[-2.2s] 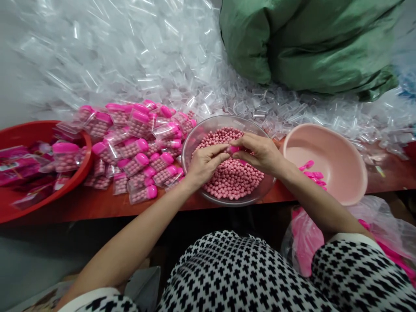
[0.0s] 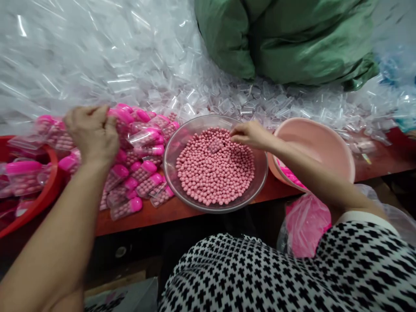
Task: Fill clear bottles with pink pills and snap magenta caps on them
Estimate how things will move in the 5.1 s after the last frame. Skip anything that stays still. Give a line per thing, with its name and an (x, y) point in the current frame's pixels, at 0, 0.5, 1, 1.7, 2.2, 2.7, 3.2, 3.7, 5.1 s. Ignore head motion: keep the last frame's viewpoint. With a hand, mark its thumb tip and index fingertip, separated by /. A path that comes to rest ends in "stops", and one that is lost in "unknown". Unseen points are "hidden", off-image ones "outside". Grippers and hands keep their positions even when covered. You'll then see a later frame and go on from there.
clear bottle of pink pills: (216, 146) (211, 140) (213, 153) (212, 155) (207, 151) (209, 151) (220, 152) (217, 162) (214, 161)
magenta flip cap: hidden hidden hidden hidden hidden (286, 140) (226, 148) (220, 160) (225, 155)
left hand: (117, 117)/(109, 103) (208, 148)/(210, 137) (218, 158)/(214, 151) (217, 157)/(215, 149) (216, 151)/(210, 145) (218, 153)/(211, 144) (220, 160)/(220, 148) (215, 166)/(220, 158) (213, 164)/(215, 154)
right hand: (232, 138)/(232, 137) (210, 150)/(210, 136) (216, 163)/(216, 150) (234, 164)/(234, 155) (277, 154)/(278, 156) (284, 141)/(284, 142) (225, 152)/(219, 143) (226, 164)/(220, 163) (232, 155)/(225, 147)

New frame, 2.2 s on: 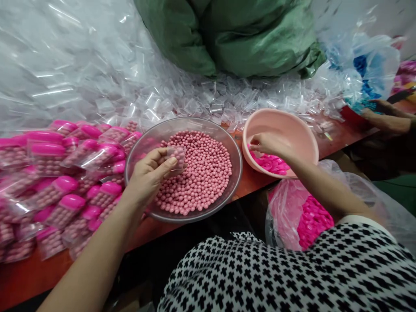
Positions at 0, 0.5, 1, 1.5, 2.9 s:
clear bottle of pink pills: (176, 159) (177, 159) (190, 157) (188, 168) (185, 168)
magenta flip cap: hidden (258, 132) (191, 153) (188, 167) (191, 161)
left hand: (181, 158)/(177, 152) (183, 160)/(178, 151) (188, 167)/(189, 153) (183, 174)/(189, 164) (180, 173)/(182, 161)
right hand: (252, 147)/(254, 149) (256, 134)/(257, 134) (190, 158)/(184, 149) (196, 170)/(188, 171) (195, 161)/(191, 153)

